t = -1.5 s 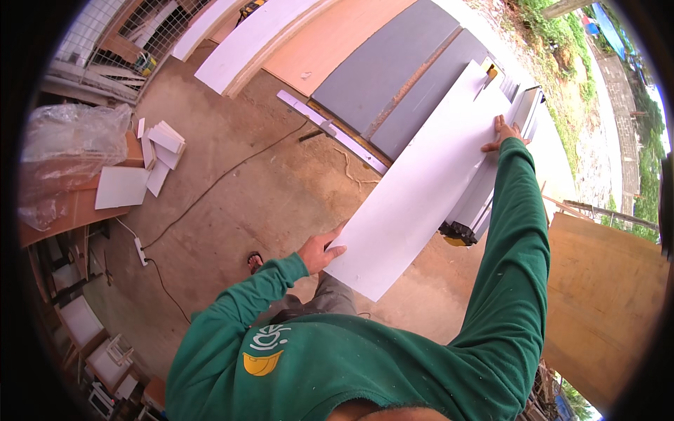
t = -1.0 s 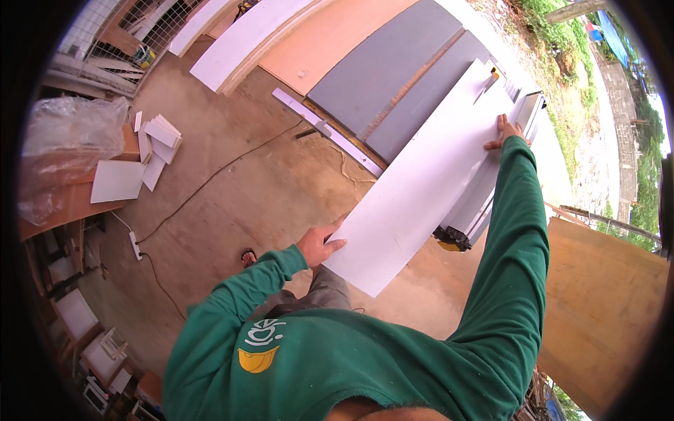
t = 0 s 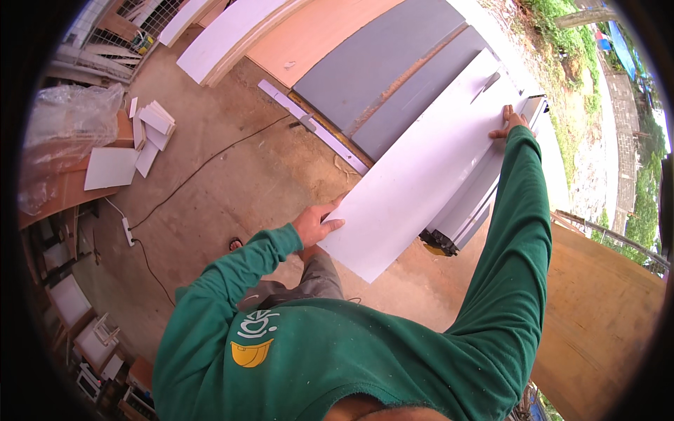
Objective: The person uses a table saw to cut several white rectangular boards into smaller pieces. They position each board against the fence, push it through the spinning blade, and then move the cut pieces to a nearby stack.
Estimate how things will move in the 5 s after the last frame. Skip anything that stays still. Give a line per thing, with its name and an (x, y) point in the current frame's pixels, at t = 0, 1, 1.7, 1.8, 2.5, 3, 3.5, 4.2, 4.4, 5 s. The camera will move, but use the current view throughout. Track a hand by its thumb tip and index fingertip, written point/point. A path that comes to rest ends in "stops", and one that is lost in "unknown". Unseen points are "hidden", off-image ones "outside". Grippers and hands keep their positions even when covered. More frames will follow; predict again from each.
long white board: (423, 169) (435, 157) (435, 146) (437, 144) (431, 139) (443, 139) (456, 126) (464, 113) (465, 109) (471, 102)
left hand: (343, 223)/(344, 207) (354, 204)/(356, 192) (350, 196)/(352, 171) (345, 198)/(347, 172) (305, 206)/(326, 192) (321, 197)/(342, 184) (335, 187)/(355, 173) (353, 166)/(379, 157) (361, 161)/(387, 151) (375, 150)/(402, 140)
right hand: (491, 141)/(505, 105) (496, 129)/(511, 94) (462, 150)/(488, 119) (459, 151)/(488, 119) (462, 149)/(486, 115) (471, 148)/(496, 112) (478, 138)/(501, 109) (489, 127)/(509, 98) (491, 124)/(511, 97) (498, 115)/(515, 91)

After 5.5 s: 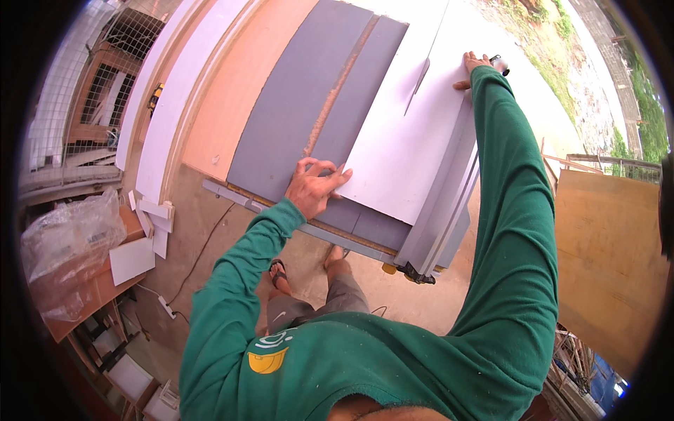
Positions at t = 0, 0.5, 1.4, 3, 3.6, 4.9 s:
long white board: (416, 97) (421, 88) (425, 79) (432, 61) (435, 59) (452, 52)
left hand: (331, 190)/(351, 170) (336, 178)/(356, 160) (347, 148)/(366, 134) (364, 117)/(380, 104) (368, 105)/(385, 93) (403, 48)/(399, 46)
right hand: (455, 91)/(465, 53) (450, 107)/(458, 69) (447, 105)/(457, 66) (442, 123)/(458, 73) (444, 120)/(457, 72) (447, 114)/(458, 68)

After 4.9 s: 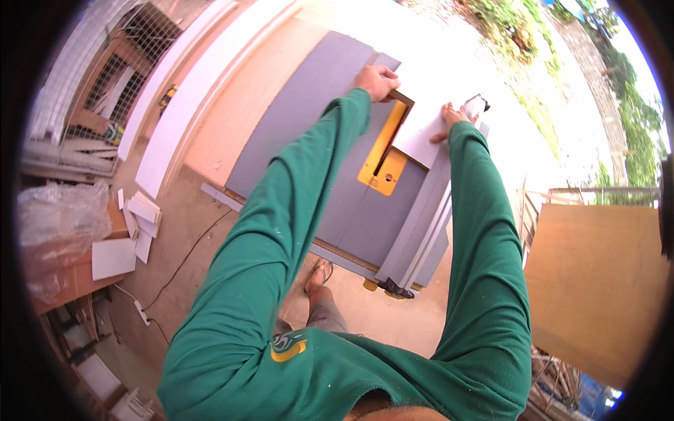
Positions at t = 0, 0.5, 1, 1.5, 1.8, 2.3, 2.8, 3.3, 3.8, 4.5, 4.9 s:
long white board: (440, 89) (435, 94) (436, 99) (447, 84) (461, 77) (450, 145) (237, 158) (182, 91) (193, 89) stops
narrow white strip: (419, 58) (299, 122) (287, 130) (286, 138) (288, 137) (288, 137) (288, 137) (288, 137) (278, 147) (298, 126) (208, 109)
left hand: (396, 83)/(393, 81) (216, 197)/(216, 185) (203, 222)/(203, 215) (220, 226)/(210, 216) (432, 203)/(430, 192) (436, 220)/(437, 206) (169, 273)/(172, 236) (140, 179)/(148, 163) (149, 184)/(157, 198) (248, 218)/(245, 180) (175, 214)/(162, 171)
right hand: (431, 145)/(444, 104) (429, 145)/(441, 104) (419, 164)/(436, 125) (445, 146)/(449, 122) (465, 127)/(465, 114) (465, 252)/(479, 213) (213, 240)/(231, 199) (157, 152)/(173, 134) (219, 230)/(227, 227) (302, 276)/(305, 275) (302, 292)/(306, 292)

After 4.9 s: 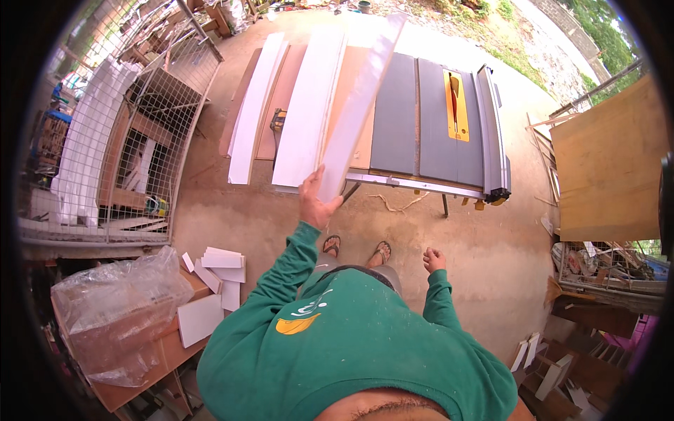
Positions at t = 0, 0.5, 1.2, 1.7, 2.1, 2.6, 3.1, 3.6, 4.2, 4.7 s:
narrow white strip: (358, 107) (246, 91) (254, 90) (260, 108) stops
wide stained white board: hidden (435, 375) (435, 375) (435, 375) (438, 406) (422, 398) (421, 409) outside (513, 419) (543, 403)
left hand: (338, 198)/(321, 165) (250, 156)/(236, 134) (253, 162)/(236, 138) (284, 118)/(261, 101) (435, 305)/(442, 300) (457, 340)/(463, 335) (460, 351)/(465, 340) (484, 360)/(489, 343) (493, 274)/(490, 261) (470, 250)/(464, 242)
right hand: (427, 247)/(427, 249) (402, 289)/(403, 292) (383, 317)/(382, 320) (377, 343)/(373, 346) (364, 368)/(357, 369) (351, 379)/(339, 372) (349, 395)/(340, 384) (364, 420)/(352, 412) outside outside

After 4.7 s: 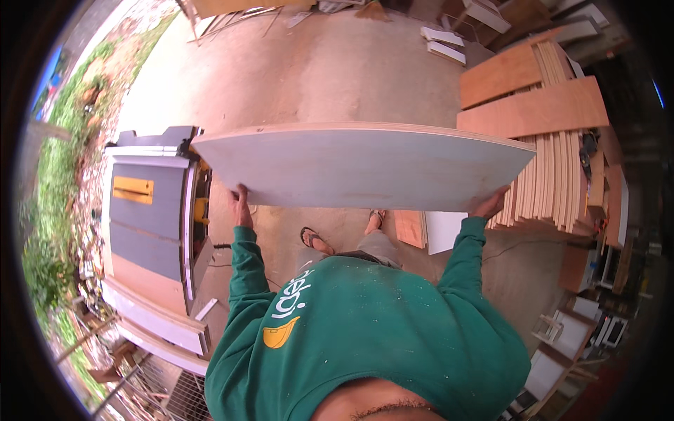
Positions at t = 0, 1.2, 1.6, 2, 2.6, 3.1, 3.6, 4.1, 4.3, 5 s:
wide stained white board: (363, 168) (291, 193) (267, 204) (265, 206) (241, 237) (245, 220) (235, 214) (231, 212) (229, 210) (214, 207)
left hand: (238, 186)/(239, 184) (207, 243)/(206, 253) (188, 229)/(185, 243) (240, 261)/(236, 265) (285, 279)/(274, 280) (290, 268)/(278, 270) (293, 260)/(281, 263) (303, 259)/(293, 263) (301, 258)/(292, 262) (278, 255)/(271, 259)
right hand: (503, 186)/(497, 179) (441, 164)/(433, 171) (391, 186)/(391, 198) (370, 209)/(374, 219) (318, 207)/(318, 199) (321, 191)/(315, 184) (252, 182)/(243, 170) (205, 181)/(177, 173) (204, 179)/(177, 171) (189, 176)/(164, 170)

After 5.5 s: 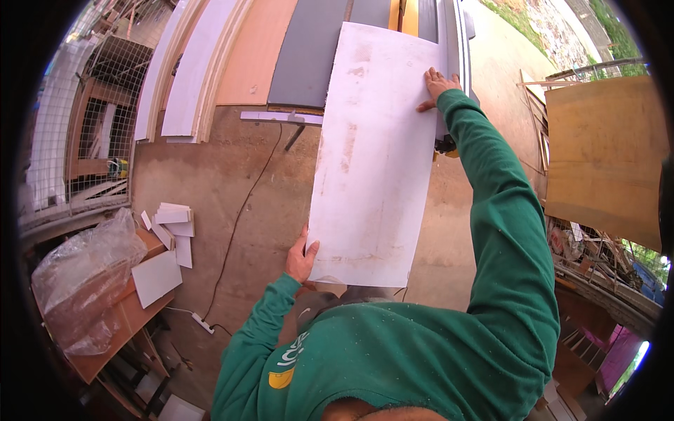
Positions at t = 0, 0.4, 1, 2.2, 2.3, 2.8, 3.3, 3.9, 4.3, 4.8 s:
wide stained white board: (376, 149) (375, 143) (377, 134) (377, 111) (378, 112) (380, 104) (381, 96) (377, 87) (374, 83) (384, 89)
left hand: (317, 242)/(308, 223) (319, 237)/(309, 218) (321, 224)/(310, 206) (325, 193)/(314, 173) (326, 190)/(315, 171) (327, 177)/(316, 160) (329, 162)/(318, 146) (329, 145)/(318, 129) (316, 143)/(307, 128) (318, 182)/(312, 155)

